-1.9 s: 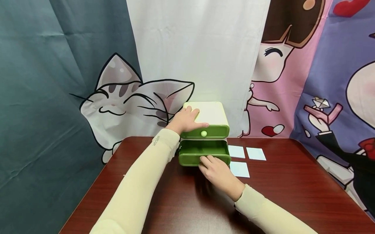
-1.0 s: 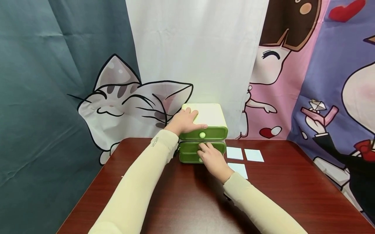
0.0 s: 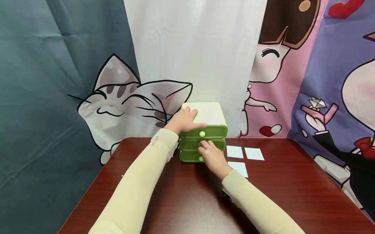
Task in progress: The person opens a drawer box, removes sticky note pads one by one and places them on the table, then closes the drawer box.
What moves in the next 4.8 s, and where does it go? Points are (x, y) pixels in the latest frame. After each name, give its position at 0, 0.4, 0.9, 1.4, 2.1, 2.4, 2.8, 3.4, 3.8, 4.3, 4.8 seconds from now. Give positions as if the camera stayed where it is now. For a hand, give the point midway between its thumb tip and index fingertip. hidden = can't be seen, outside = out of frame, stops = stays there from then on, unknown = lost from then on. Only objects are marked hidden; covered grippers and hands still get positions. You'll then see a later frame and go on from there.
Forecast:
green drawer with round knob: (202, 157) (202, 157) (202, 157) (201, 157) (202, 158) (201, 162) (202, 169) (203, 176) stops
right hand: (200, 155) (201, 156) (200, 161) (200, 160) (199, 162) (199, 165) (199, 173) (201, 182) (200, 184) (194, 166) (193, 169)

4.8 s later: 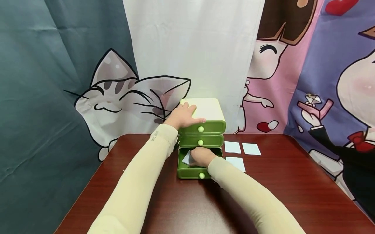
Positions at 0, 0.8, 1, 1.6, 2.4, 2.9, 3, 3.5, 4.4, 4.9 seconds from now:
pale pink sticky note pad: (190, 159) (188, 156) (189, 155) (194, 155) (227, 148) (251, 156) (252, 157) (255, 164) stops
right hand: (191, 165) (192, 160) (192, 159) (193, 157) (228, 149) (251, 158) (252, 158) (252, 169) (252, 168) (229, 149)

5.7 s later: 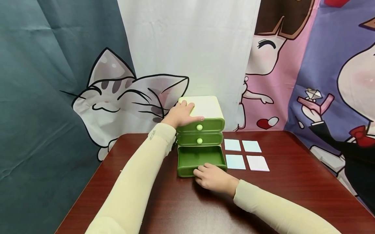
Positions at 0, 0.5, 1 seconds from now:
green drawer with round knob: (202, 170) (201, 167) (200, 158)
right hand: (198, 181) (198, 177) (198, 168)

